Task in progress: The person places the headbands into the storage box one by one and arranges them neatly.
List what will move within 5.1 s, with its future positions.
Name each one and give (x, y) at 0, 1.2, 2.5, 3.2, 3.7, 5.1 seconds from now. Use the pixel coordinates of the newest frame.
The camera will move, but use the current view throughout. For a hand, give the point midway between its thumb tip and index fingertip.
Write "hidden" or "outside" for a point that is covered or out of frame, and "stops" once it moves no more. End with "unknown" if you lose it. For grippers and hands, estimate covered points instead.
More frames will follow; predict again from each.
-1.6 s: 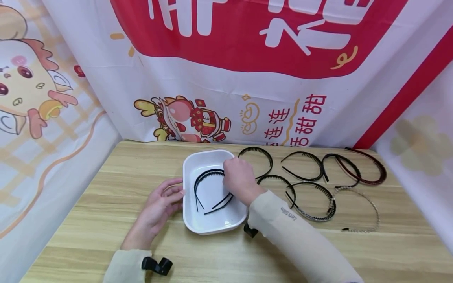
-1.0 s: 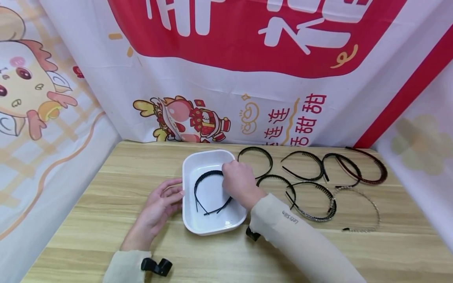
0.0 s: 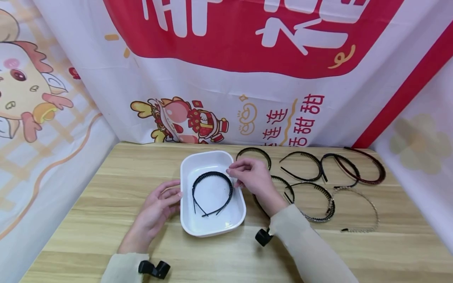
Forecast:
right hand: (225, 170) (283, 181) (367, 203) (372, 218) unknown

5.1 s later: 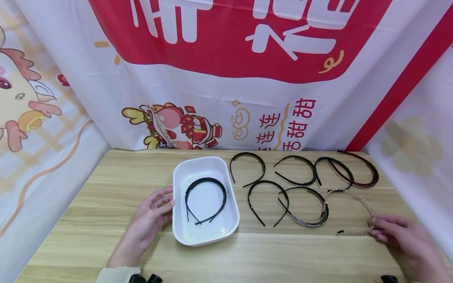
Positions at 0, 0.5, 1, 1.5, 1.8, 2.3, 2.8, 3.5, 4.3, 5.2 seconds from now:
thin gold beaded headband: (350, 212) (351, 212) (351, 212) (352, 212) (352, 210) (355, 205) (355, 202) (346, 193) (333, 187) (301, 180)
right hand: (368, 219) (370, 217) (370, 217) (370, 217) (372, 217) (374, 217) (374, 213) (366, 205) (353, 197) (321, 185)

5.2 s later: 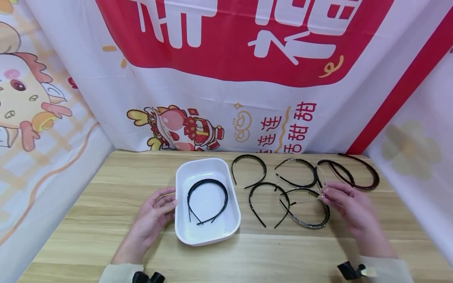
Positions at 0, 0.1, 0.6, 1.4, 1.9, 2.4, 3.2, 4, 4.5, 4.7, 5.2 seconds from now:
thin gold beaded headband: (302, 181) (296, 181) (269, 180) (221, 188) (209, 189) (205, 189) (207, 194) (206, 197) stops
right hand: (322, 187) (317, 186) (286, 183) (240, 183) (227, 182) (222, 183) (222, 185) stops

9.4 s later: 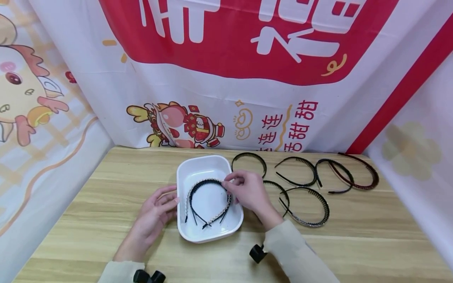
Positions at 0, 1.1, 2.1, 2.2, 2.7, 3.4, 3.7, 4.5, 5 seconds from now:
right hand: (221, 183) (272, 187) (307, 202) (310, 203) (320, 220) (319, 220) (320, 218) (318, 215) (317, 215)

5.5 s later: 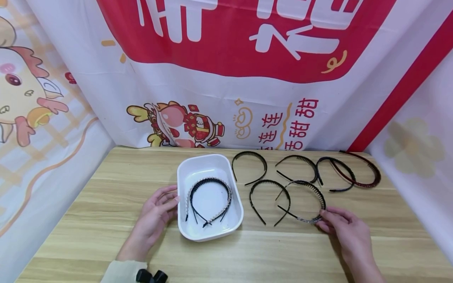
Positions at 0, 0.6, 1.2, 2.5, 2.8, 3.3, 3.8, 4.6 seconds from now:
black toothed headband with rhinestones: (302, 202) (291, 196) (265, 188) (221, 186) (212, 188) (210, 190) (210, 195) (209, 196)
right hand: (317, 209) (307, 200) (282, 190) (234, 173) (223, 171) (216, 169) (214, 174) (215, 176)

